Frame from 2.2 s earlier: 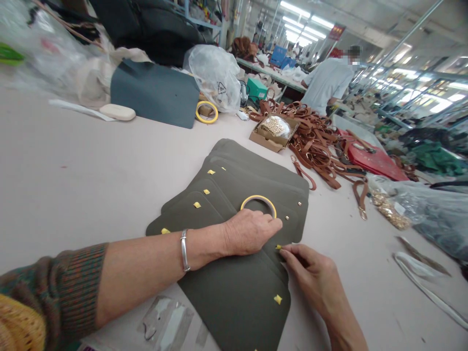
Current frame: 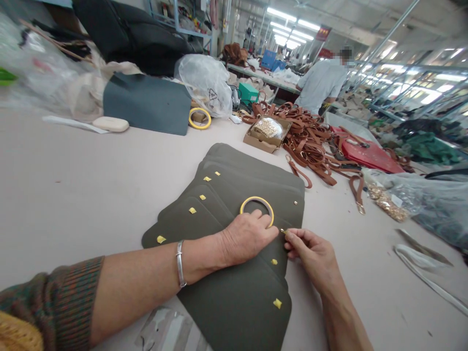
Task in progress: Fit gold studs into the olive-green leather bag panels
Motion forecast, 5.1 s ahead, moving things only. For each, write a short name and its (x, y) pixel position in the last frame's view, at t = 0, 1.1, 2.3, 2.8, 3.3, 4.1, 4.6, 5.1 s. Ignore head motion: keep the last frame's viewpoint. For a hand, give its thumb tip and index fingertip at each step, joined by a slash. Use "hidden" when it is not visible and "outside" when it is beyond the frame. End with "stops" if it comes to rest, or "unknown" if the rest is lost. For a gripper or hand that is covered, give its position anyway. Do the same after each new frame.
yellow tape roll: (257, 213) (252, 211) (265, 215) (267, 211) (269, 210) (260, 212) stops
left hand: (270, 233)/(266, 236) (266, 230)/(268, 231) (280, 236)/(278, 233) (281, 233)/(277, 235) (283, 233)/(279, 236) (274, 233)/(271, 234) (273, 230)/(271, 232) (277, 231)/(274, 229)

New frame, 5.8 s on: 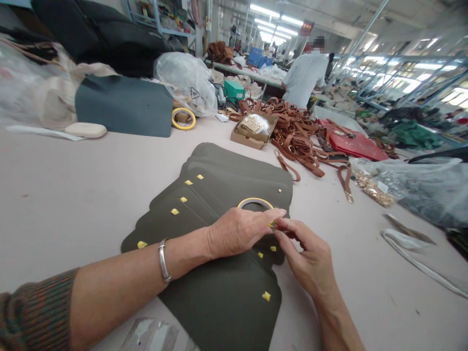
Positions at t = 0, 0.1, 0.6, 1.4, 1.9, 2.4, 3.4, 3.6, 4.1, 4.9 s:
left hand: (272, 231)/(283, 213) (273, 233)/(281, 215) (267, 226)/(264, 229) (267, 231)/(264, 233) (261, 230)/(263, 231) (261, 226)/(263, 226) (270, 224)/(269, 224) (267, 226)/(266, 229) (261, 225)/(261, 228) (261, 225)/(260, 228)
right hand: (281, 234)/(276, 222) (279, 233)/(273, 227) (277, 231)/(273, 232) (278, 218)/(278, 219) (279, 219)/(277, 222) (273, 234)/(273, 242) (279, 220)/(277, 223) (282, 218)/(283, 221) (275, 217)/(275, 218) (278, 225)/(276, 223)

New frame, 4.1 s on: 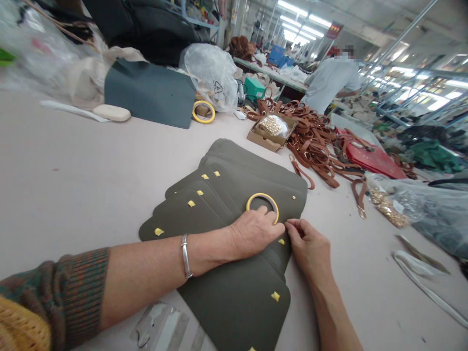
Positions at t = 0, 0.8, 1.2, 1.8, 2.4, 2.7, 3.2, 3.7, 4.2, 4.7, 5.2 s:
yellow tape roll: (262, 210) (261, 209) (262, 208) (257, 201) (260, 203) (266, 204) (267, 209) (263, 207) stops
left hand: (274, 229)/(272, 231) (273, 229)/(271, 231) (273, 228)/(272, 230) (267, 219)/(267, 219) (275, 223)/(272, 223) (276, 224)/(275, 224) (283, 233)/(291, 218) (277, 224)/(275, 226) (276, 226)/(274, 229) (274, 228)/(271, 229) (273, 227)/(271, 228)
right hand: (288, 223)/(286, 223) (290, 231)/(288, 228) (288, 225)/(285, 227) (289, 232)/(287, 239) (289, 234)/(281, 235) (285, 245)/(278, 249) (288, 232)/(281, 228) (289, 229)/(284, 230) (300, 222)/(296, 223) (289, 220)/(288, 221) (289, 221)/(286, 224)

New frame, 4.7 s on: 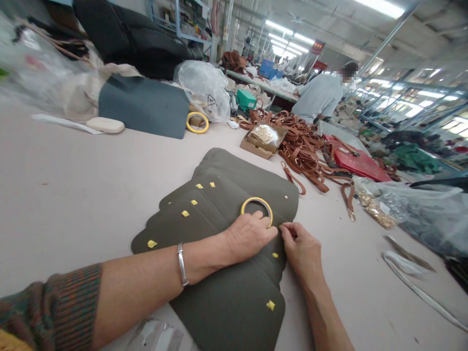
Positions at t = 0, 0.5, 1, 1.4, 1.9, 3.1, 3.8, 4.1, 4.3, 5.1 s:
yellow tape roll: (257, 214) (255, 214) (250, 211) (259, 210) (275, 210) (264, 205) (261, 204) (260, 203) (261, 199) (268, 205)
left hand: (267, 235)/(265, 236) (266, 234)/(265, 235) (266, 230)/(264, 230) (273, 229)/(280, 224) (289, 233)/(299, 215) (273, 225)/(272, 226) (271, 221)/(271, 223) (272, 220)/(272, 221) (275, 218)/(274, 219) (281, 224)/(291, 209)
right hand: (282, 226)/(281, 227) (282, 227)/(280, 230) (280, 233)/(279, 240) (279, 238)/(278, 246) (296, 231)/(290, 224) (285, 225)/(283, 230) (285, 225)/(283, 228) (281, 226)/(280, 232) (280, 235)/(280, 243) (292, 228)/(288, 218)

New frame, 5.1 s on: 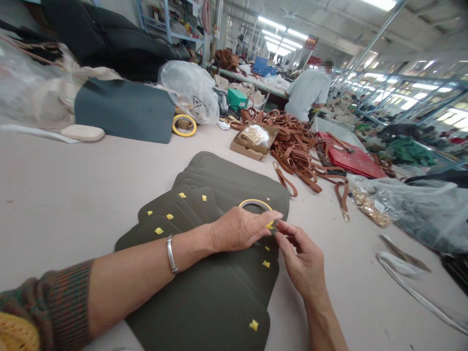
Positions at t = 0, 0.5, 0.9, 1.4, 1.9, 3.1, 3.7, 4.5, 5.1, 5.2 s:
yellow tape roll: (256, 213) (254, 211) (249, 203) (246, 206) (243, 207) (251, 209) (249, 208) (243, 212) stops
left hand: (269, 233)/(280, 216) (267, 231)/(267, 228) (264, 219)/(261, 220) (257, 223)/(256, 226) (255, 224)/(256, 226) (266, 229)/(275, 214) (263, 224)/(261, 224) (254, 231)/(256, 231) stops
right hand: (280, 236)/(277, 225) (276, 233)/(272, 233) (269, 218)/(269, 224) (273, 220)/(274, 223) (270, 219)/(276, 217) (272, 230)/(270, 221) (271, 227)/(269, 228) (270, 229)/(270, 233) (262, 239)/(261, 241) (264, 240)/(266, 235)

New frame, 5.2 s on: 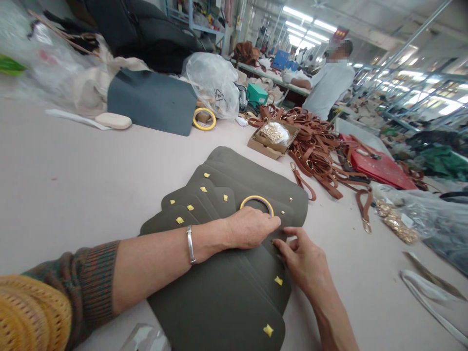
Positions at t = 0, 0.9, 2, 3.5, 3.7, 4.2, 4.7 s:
yellow tape roll: (257, 209) (262, 202) (265, 203) (256, 208) (254, 205) (267, 207) (268, 207)
left hand: (268, 230)/(270, 230) (273, 220)/(279, 219) (279, 220)/(276, 221) (265, 224)/(269, 226) (265, 223)/(270, 222) (281, 229)/(292, 212) (281, 226)/(280, 222)
right hand: (279, 241)/(280, 237) (273, 244)/(273, 254) (285, 223)/(283, 224) (282, 219)/(278, 220) (279, 224)/(278, 226) (287, 230)/(284, 221) (289, 229)/(284, 228)

